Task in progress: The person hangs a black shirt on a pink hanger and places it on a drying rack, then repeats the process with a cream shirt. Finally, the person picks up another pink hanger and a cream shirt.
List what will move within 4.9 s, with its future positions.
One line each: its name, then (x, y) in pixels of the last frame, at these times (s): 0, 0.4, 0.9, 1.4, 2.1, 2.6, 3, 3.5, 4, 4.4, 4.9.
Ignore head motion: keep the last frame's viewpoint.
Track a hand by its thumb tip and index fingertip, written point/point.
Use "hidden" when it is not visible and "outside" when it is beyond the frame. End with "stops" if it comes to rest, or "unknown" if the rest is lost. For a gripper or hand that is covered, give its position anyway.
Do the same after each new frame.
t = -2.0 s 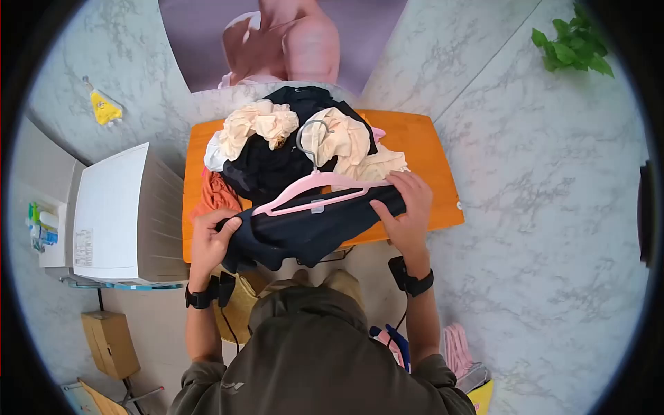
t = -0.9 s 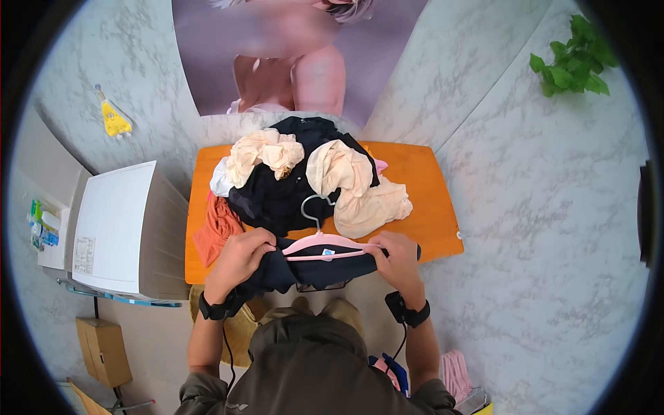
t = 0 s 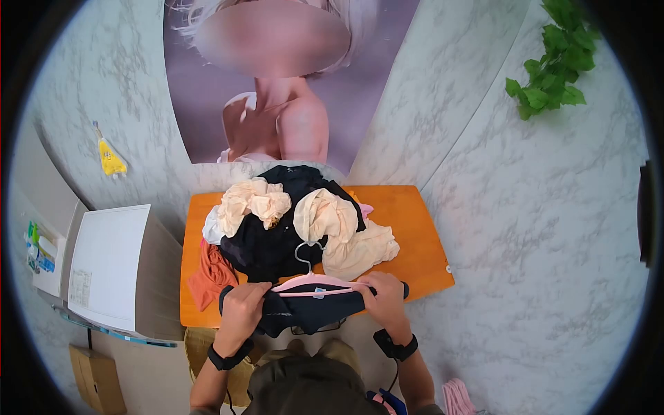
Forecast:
black printed T-shirt: (309, 312) (312, 319) (295, 317) (303, 310) (306, 306) (309, 302) (307, 298) (329, 282) (372, 313) (415, 350) (451, 387)
pink plastic hanger: (313, 282) (310, 290) (292, 286) (291, 276) (279, 275) (279, 269) (281, 252) (287, 238) (349, 273) (400, 308) (487, 365)
left hand: (261, 298)/(269, 287) (265, 305)/(272, 294) (246, 300)/(254, 291) (246, 292)/(252, 284) (232, 291)/(240, 284) (234, 292)/(241, 281) (236, 283)/(238, 273) (259, 270)/(252, 272) (317, 287)/(312, 283) (368, 319)/(366, 318) (472, 369)/(471, 363)
right hand: (356, 285)/(361, 283) (356, 290)/(359, 288) (368, 287)/(366, 280) (374, 278)/(372, 274) (380, 279)/(376, 274) (394, 267)/(392, 264) (402, 268)/(409, 257) (373, 296)/(371, 293) (415, 336)/(414, 338) (450, 360)/(449, 363) (453, 387)/(453, 385)

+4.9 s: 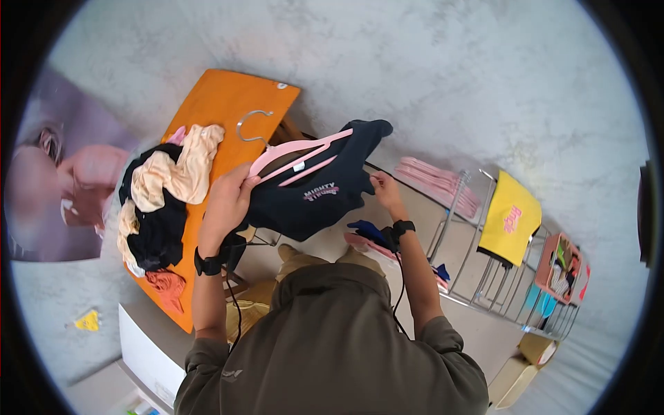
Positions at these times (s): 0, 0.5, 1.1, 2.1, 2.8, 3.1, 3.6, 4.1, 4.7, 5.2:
black printed T-shirt: (313, 197) (363, 205) (419, 233) (392, 238) (379, 224) (379, 224) (379, 224) (379, 224) (379, 224) hidden
pink plastic hanger: (290, 150) (382, 186) (425, 227) hidden hidden hidden hidden hidden hidden hidden
pink plastic hanger: hidden hidden hidden (441, 192) (416, 179) (403, 184) (358, 197) (244, 204) (144, 213) (156, 217)
left hand: (257, 177)/(252, 173) (359, 183)/(360, 179) (406, 221)/(408, 221) (381, 235)/(387, 233) (329, 233)/(330, 229) (336, 229)/(338, 225) (324, 228)/(319, 224) (238, 242)/(236, 237) (152, 245)/(155, 246) (163, 250)/(169, 255)
right hand: (373, 179)/(373, 176) (441, 197)/(447, 187) (454, 246)/(460, 240) (434, 195)/(438, 187) (439, 185)/(436, 185) (433, 183)/(429, 183) (360, 194)/(355, 195) (242, 207)/(239, 210) (193, 197)/(195, 199) (198, 150)/(191, 143)

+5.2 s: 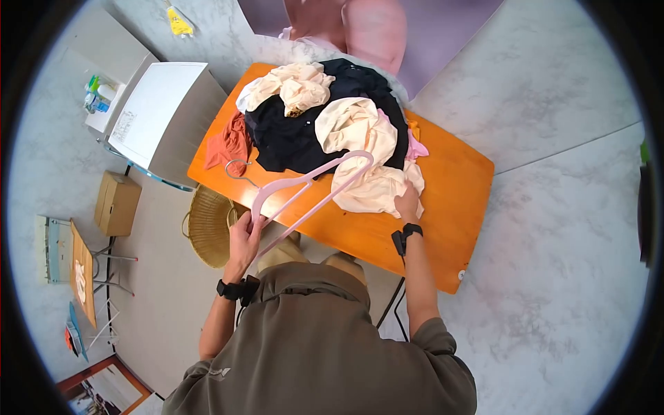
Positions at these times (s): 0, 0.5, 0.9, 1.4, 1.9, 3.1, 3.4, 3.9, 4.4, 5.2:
pink plastic hanger: (303, 190) (354, 149) (356, 98) (439, 96) (344, 88) (333, 87) (298, 58) (255, 76) (251, 78) (378, 126)
cream shirt: (368, 161) (356, 163) (341, 189) (304, 195) (343, 201) (335, 169) (321, 165) (329, 170) (338, 175) (365, 183)
left hand: (260, 217)/(257, 225) (316, 190)/(309, 180) (279, 183)/(321, 134) (165, 297)/(356, 190) (260, 206)/(317, 127) (309, 165)/(305, 163) (286, 132)/(288, 136) (240, 119)/(255, 121) (239, 115)/(254, 121) (352, 194)/(359, 175)
right hand: (398, 192)/(408, 180) (363, 179)/(357, 178) (358, 194)/(355, 195) (352, 208)/(345, 213) (365, 188)/(360, 190) (372, 164)/(384, 131) (321, 200)/(326, 161) (431, 155)/(416, 148) (477, 160)/(457, 140) (451, 138)/(427, 139)

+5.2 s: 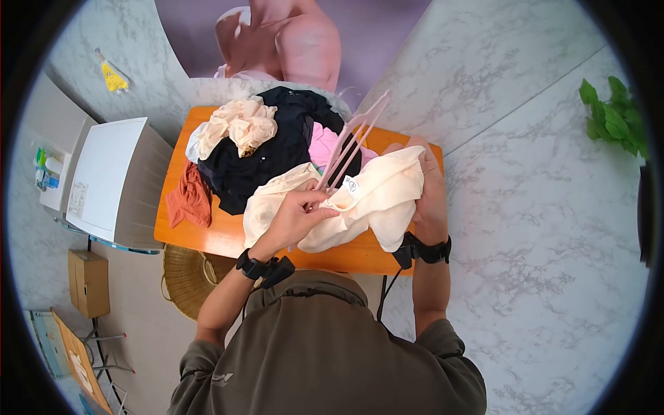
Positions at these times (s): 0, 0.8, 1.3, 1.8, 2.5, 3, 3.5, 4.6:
pink plastic hanger: (344, 150) (279, 150) (251, 152) (236, 162) (242, 182) (226, 183) (250, 176) (240, 146)
cream shirt: (348, 205) (327, 217) (308, 219) (293, 210) (287, 211) (284, 216) (291, 210) (288, 209)
left hand: (336, 218)/(337, 199) (278, 210)/(274, 206) (257, 209)/(251, 209) (264, 237)/(253, 234) (253, 245)/(247, 245) (247, 241)/(243, 242) (263, 243)/(263, 242) (252, 200)/(257, 202)
right hand: (421, 151)/(401, 156) (381, 217)/(377, 217) (352, 242)/(356, 231) (344, 215)/(347, 205) (331, 218)/(334, 215) (327, 233)/(346, 238) (336, 219)/(332, 194) (310, 221)/(312, 174)

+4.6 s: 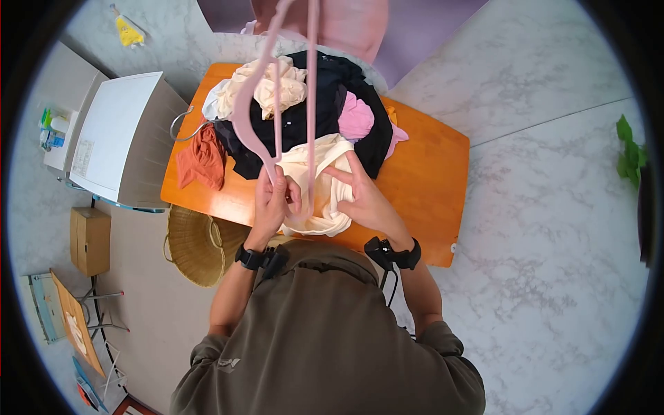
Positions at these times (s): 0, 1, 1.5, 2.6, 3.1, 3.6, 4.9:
pink plastic hanger: (272, 109) (321, 133) (319, 139) (352, 166) (353, 179) (356, 174) (313, 183)
cream shirt: (319, 187) (317, 185) (319, 187) (328, 190) stops
left hand: (280, 172)/(285, 174) (313, 201)/(320, 199) (308, 195)/(316, 194) (290, 206)/(294, 202) (299, 205)/(299, 193) (306, 194)/(304, 188) (265, 200)/(266, 196)
right hand: (340, 202)/(348, 150) (358, 204)/(349, 147) (350, 213)/(340, 155) (405, 160)/(373, 180) (395, 175)/(368, 177) (394, 172)/(367, 166) (406, 163)/(404, 153)

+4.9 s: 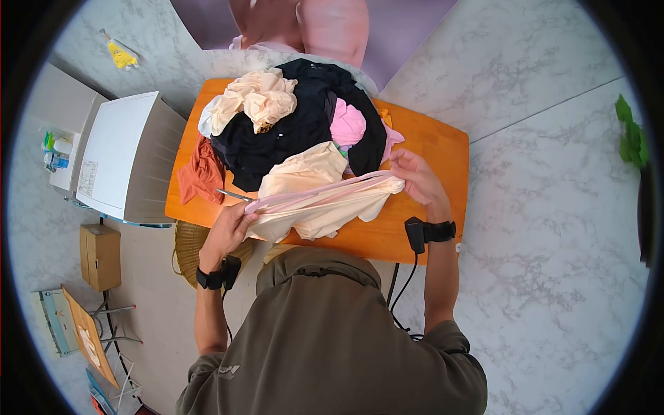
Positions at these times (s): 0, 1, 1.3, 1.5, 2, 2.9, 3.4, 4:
left hand: (256, 214)/(258, 210) (262, 216)/(261, 214) (263, 215)/(264, 214) (263, 217)/(263, 214) (274, 210)/(268, 209) (273, 210)/(264, 212) (267, 212)/(257, 217) (278, 216)/(266, 218)
right hand: (394, 168)/(392, 158) (378, 166)/(380, 164) (376, 168)/(378, 166) (374, 177)/(379, 171) (363, 181)/(361, 172) (392, 171)/(394, 158) (397, 185)/(396, 185) (395, 186)/(396, 170)

